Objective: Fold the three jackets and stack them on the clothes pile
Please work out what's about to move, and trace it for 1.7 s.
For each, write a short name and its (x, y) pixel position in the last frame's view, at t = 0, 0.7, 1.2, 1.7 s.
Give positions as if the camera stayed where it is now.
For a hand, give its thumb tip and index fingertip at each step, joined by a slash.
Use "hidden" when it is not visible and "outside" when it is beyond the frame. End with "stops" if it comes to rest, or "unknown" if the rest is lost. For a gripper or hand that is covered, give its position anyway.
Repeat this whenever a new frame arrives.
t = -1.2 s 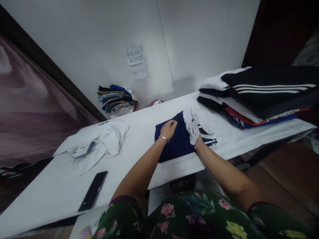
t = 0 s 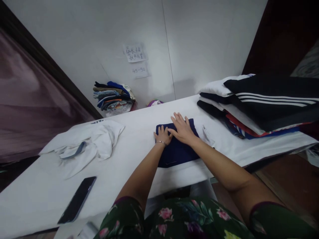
left hand: (173, 132)/(167, 127) (165, 133)/(161, 130) (162, 138)/(166, 141) (160, 139)/(164, 139)
right hand: (173, 128)/(174, 117) (191, 130)/(189, 126) (211, 151)/(214, 141) (202, 150)/(187, 146)

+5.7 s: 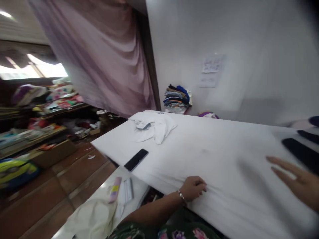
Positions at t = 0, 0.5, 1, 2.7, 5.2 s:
white jacket with denim hem: (154, 126) (143, 129) (143, 127) (198, 157) (208, 154)
left hand: (200, 187)/(202, 189) (158, 143)/(157, 141) (160, 134)/(159, 132) (188, 162)/(193, 152) (198, 137)/(199, 129)

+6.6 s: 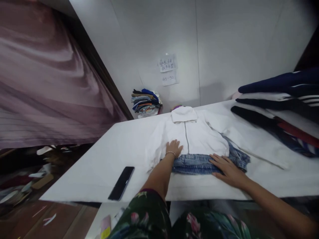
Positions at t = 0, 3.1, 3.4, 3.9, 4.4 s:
white jacket with denim hem: (194, 141) (188, 149) (190, 148) stops
left hand: (182, 147)/(179, 143) (178, 164)/(176, 156) (178, 164)/(176, 156) (159, 152)/(156, 147) (124, 139)/(126, 136)
right hand: (213, 174)/(207, 161) (180, 103)/(181, 103) (178, 120)/(178, 117) (214, 152)/(211, 147) (213, 163)/(207, 157)

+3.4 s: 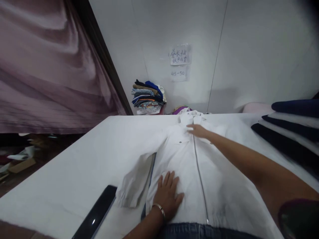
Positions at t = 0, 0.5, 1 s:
left hand: (182, 195)/(179, 179) (157, 176)/(155, 165) (112, 148)/(116, 144)
right hand: (188, 130)/(186, 126) (232, 186)/(226, 174) (230, 205)/(221, 190)

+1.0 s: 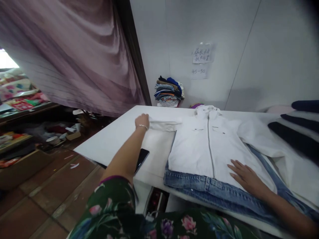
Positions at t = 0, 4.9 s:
white jacket with denim hem: (212, 149) (206, 155)
right hand: (231, 175)/(225, 166) (214, 157)/(212, 149)

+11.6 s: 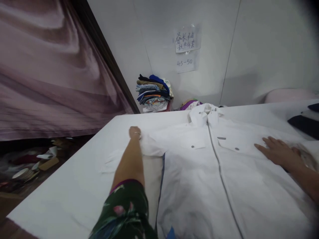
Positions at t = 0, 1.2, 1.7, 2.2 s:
white jacket with denim hem: hidden (227, 178) (232, 195) (232, 198)

